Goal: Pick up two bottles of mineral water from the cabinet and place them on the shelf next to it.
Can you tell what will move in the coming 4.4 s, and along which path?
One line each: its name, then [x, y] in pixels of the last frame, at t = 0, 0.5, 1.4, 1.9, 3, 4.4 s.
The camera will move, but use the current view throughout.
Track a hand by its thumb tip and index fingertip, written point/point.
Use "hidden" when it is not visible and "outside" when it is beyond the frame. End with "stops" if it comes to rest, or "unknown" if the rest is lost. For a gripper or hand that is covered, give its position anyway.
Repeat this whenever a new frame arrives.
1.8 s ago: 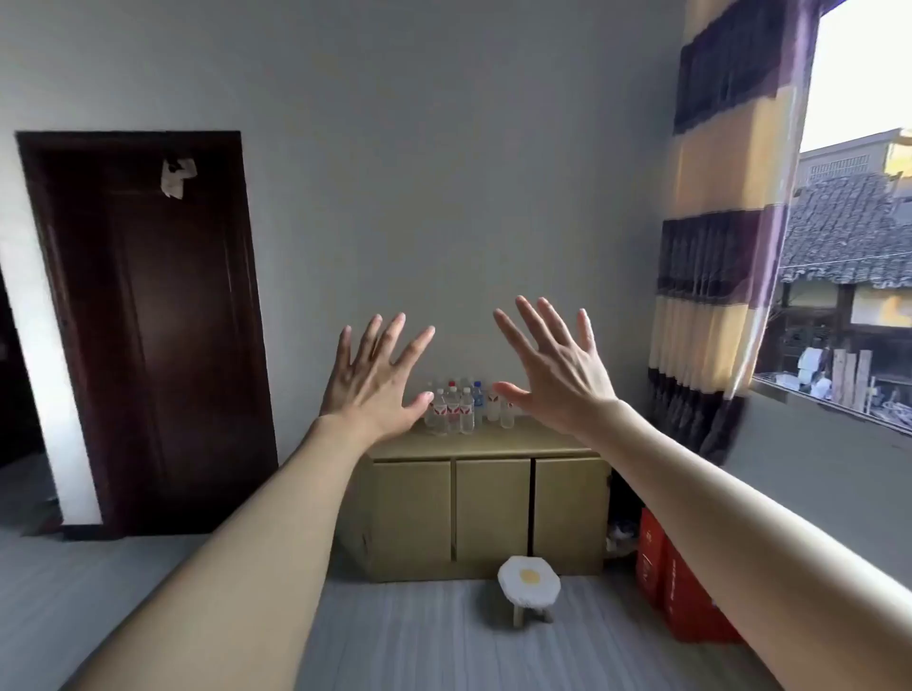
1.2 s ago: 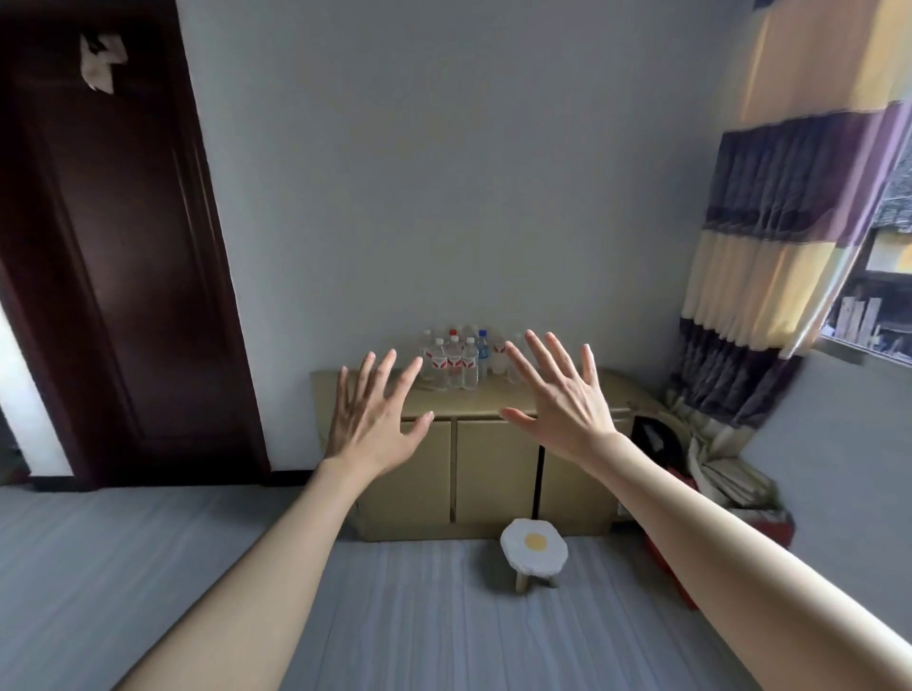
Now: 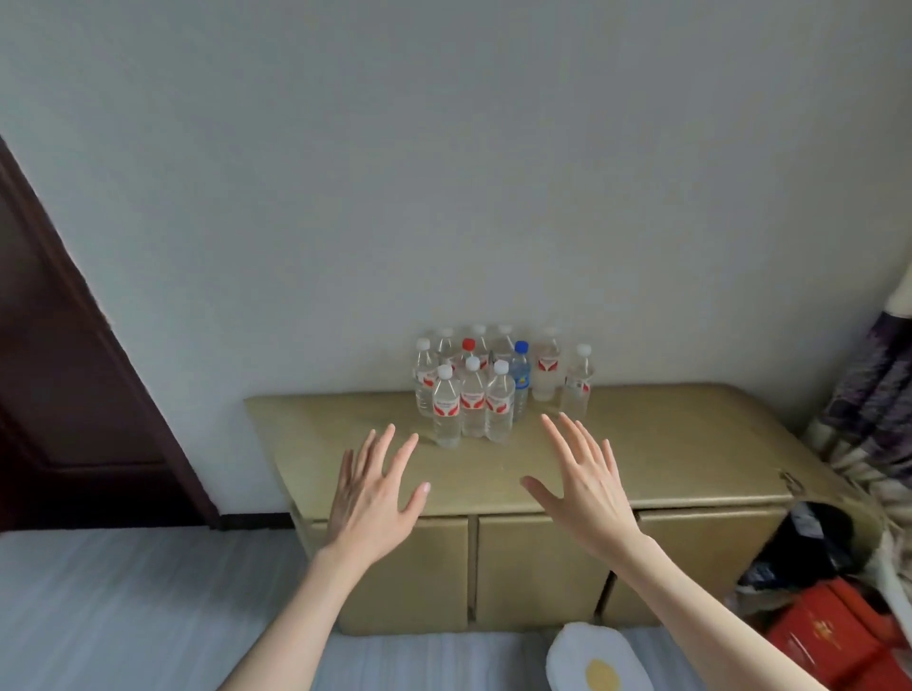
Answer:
clear water bottle with white cap and red-white label: [473, 398] [473, 398] [470, 399] [484, 424] hidden hidden
left hand: [426, 482]/[412, 433] [426, 409]/[421, 388] [448, 376]/[446, 375] [443, 352]/[448, 354] unknown
right hand: [523, 472]/[547, 409] [481, 406]/[496, 370] [463, 373]/[470, 363] [484, 386]/[496, 380] unknown

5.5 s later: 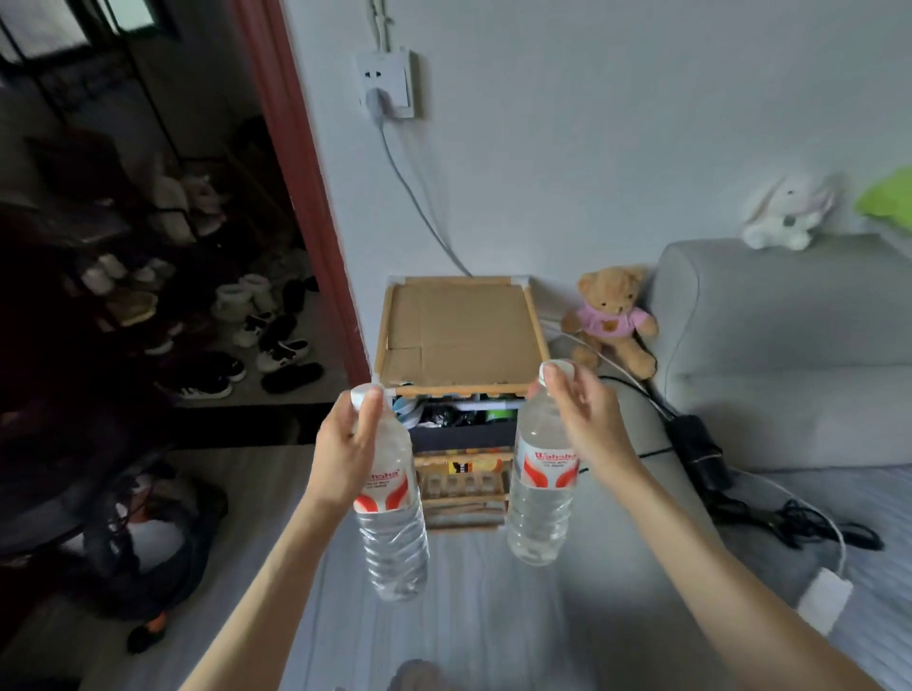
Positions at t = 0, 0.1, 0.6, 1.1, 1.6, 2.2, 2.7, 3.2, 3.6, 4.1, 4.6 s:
clear water bottle with white cap and red-white label: [386, 496] [394, 426] [399, 247] [429, 211] [433, 205] [430, 213] [431, 219] [430, 223] [430, 234] stops
clear water bottle with white cap and red-white label: [544, 467] [528, 411] [468, 247] [457, 205] [460, 205] [462, 215] [460, 219] [458, 221] [460, 230] stops
left hand: [380, 385]/[387, 403] [388, 340]/[395, 358] [408, 211]/[410, 228] [438, 199]/[438, 200] [438, 218]/[441, 203] [432, 229]/[432, 213] [429, 243]/[426, 219] [432, 260]/[409, 236] [434, 276]/[422, 261] [437, 276]/[421, 261] [437, 278]/[410, 259]
right hand: [546, 369]/[535, 374] [530, 327]/[520, 338] [466, 207]/[476, 223] [456, 199]/[466, 196] [460, 214]/[455, 197] [460, 229]/[466, 217] [461, 240]/[461, 223] [449, 251]/[468, 238] [456, 265]/[463, 250] [454, 265]/[465, 253] [446, 264]/[475, 256]

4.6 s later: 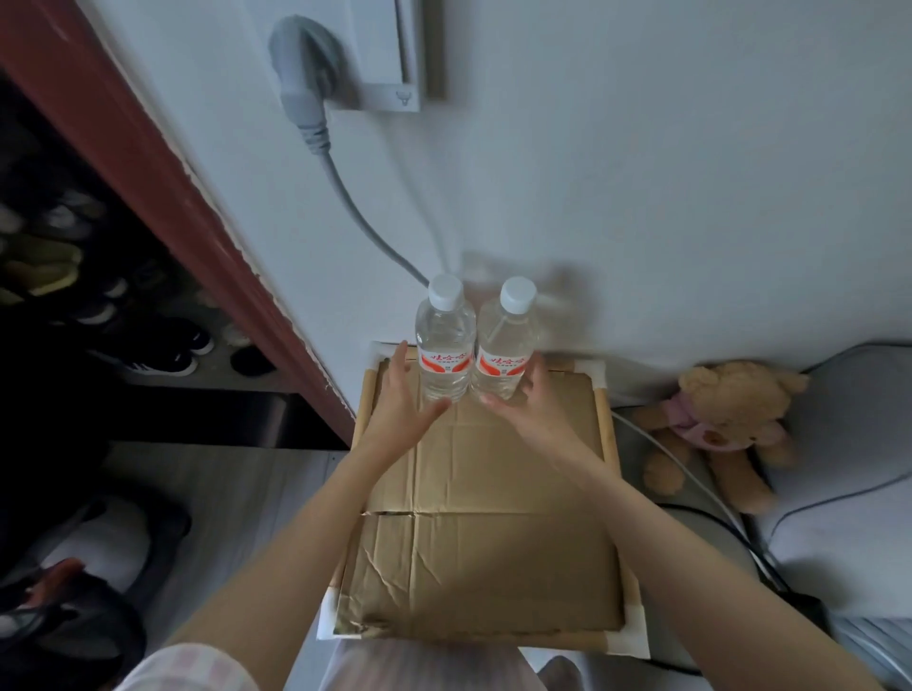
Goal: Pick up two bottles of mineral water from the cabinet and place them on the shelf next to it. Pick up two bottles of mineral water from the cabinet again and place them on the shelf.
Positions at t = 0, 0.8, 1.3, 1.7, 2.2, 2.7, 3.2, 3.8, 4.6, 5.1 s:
clear water bottle with white cap and red-white label: [445, 346] [440, 434] stops
clear water bottle with white cap and red-white label: [506, 345] [494, 471] stops
left hand: [452, 397]/[407, 344] outside unknown
right hand: [470, 391]/[524, 347] outside unknown

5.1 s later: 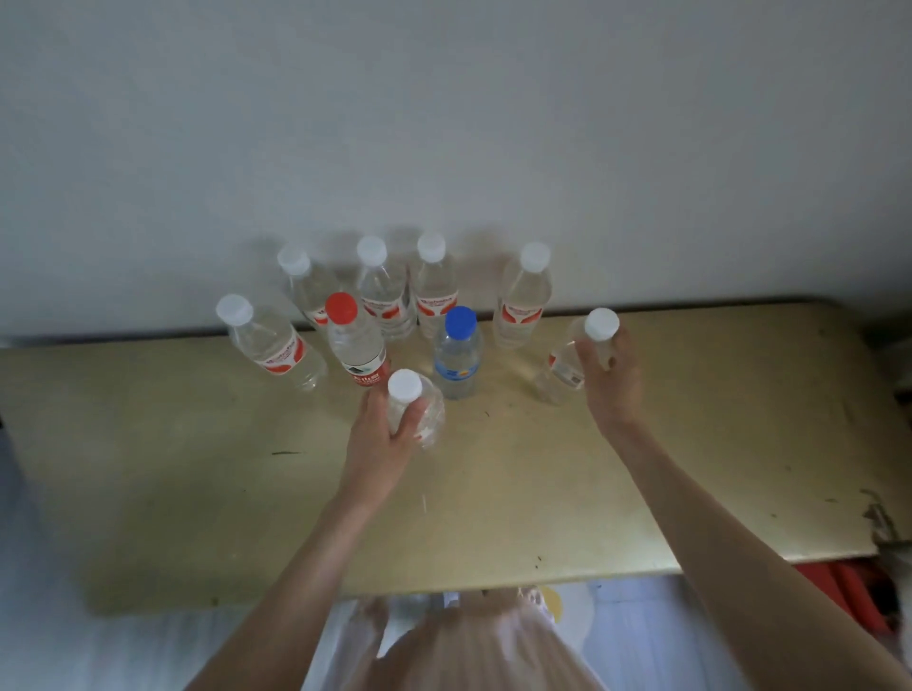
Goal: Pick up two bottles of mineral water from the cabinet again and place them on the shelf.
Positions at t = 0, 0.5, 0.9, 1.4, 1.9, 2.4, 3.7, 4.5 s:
clear water bottle with white cap and red-white label: [415, 407] [410, 427] [438, 512] outside hidden hidden hidden hidden
clear water bottle with white cap and red-white label: [574, 358] [556, 405] [573, 597] outside hidden hidden hidden hidden
left hand: [420, 397]/[402, 372] [394, 398]/[400, 384] [431, 481]/[460, 451] outside unknown
right hand: [577, 336]/[596, 328] [568, 382]/[574, 372] [623, 617]/[623, 607] outside unknown

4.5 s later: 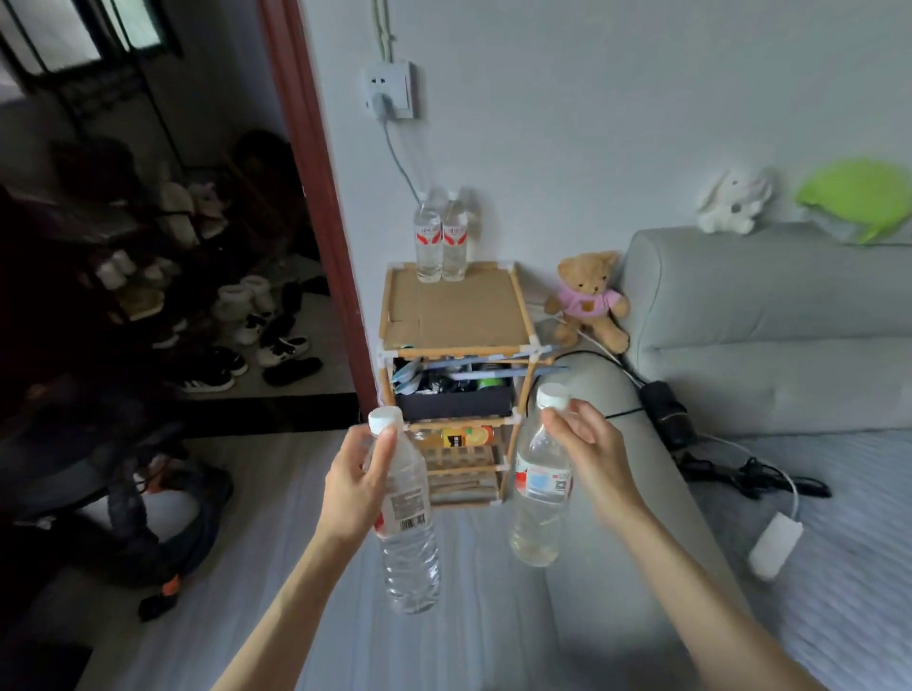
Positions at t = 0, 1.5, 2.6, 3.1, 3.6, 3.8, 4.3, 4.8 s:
clear water bottle with white cap and red-white label: [402, 513] [446, 209] [436, 219] stops
clear water bottle with white cap and red-white label: [543, 477] [488, 217] [489, 223] stops
left hand: [392, 428]/[392, 445] [445, 206]/[442, 206] [436, 211]/[441, 199] [438, 213]/[439, 201] [440, 212]/[444, 196] [443, 214]/[442, 201] [445, 216]/[441, 206] [440, 219]/[432, 211]
right hand: [541, 415]/[540, 408] [481, 208]/[485, 202] [492, 209]/[493, 200] [488, 213]/[487, 200] [480, 214]/[481, 206] [476, 212]/[485, 207] [475, 211]/[487, 210] [475, 225]/[482, 208]

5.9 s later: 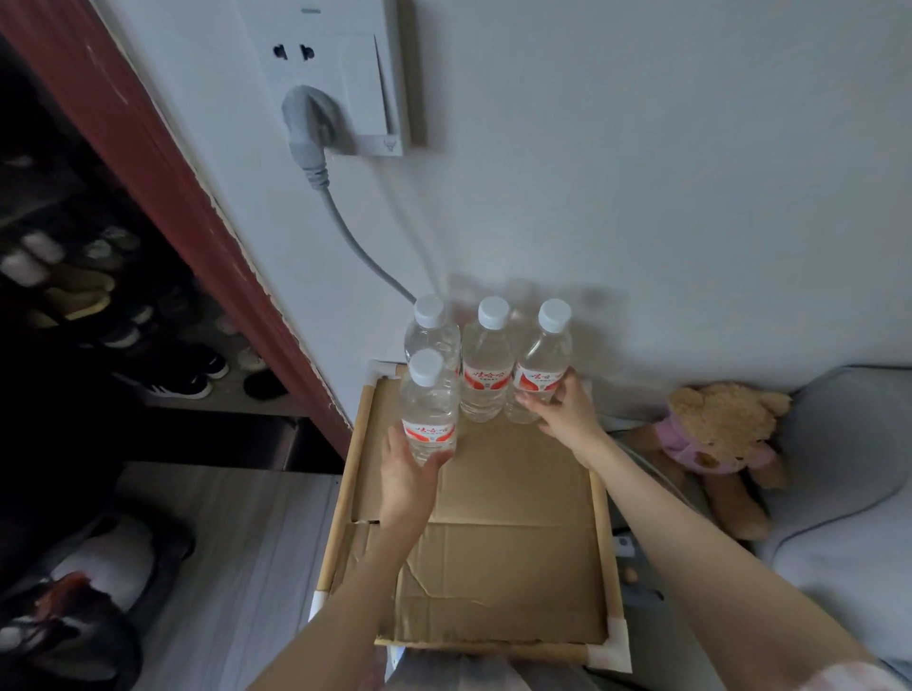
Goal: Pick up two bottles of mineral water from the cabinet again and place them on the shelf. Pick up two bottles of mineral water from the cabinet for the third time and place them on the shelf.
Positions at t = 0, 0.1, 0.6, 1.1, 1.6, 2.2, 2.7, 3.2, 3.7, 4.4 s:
clear water bottle with white cap and red-white label: [429, 412] [430, 408] [429, 409] [432, 411] [442, 428] hidden hidden hidden hidden hidden
clear water bottle with white cap and red-white label: [540, 365] [541, 364] [541, 366] [542, 366] [560, 400] hidden hidden hidden hidden hidden
left hand: [451, 449]/[418, 420] [452, 446]/[420, 416] [454, 447]/[418, 410] [452, 462]/[408, 411] [309, 659]/[254, 591] unknown
right hand: [512, 391]/[542, 362] [512, 393]/[542, 361] [513, 395]/[546, 366] [512, 419]/[551, 386] [410, 586]/[386, 496] unknown

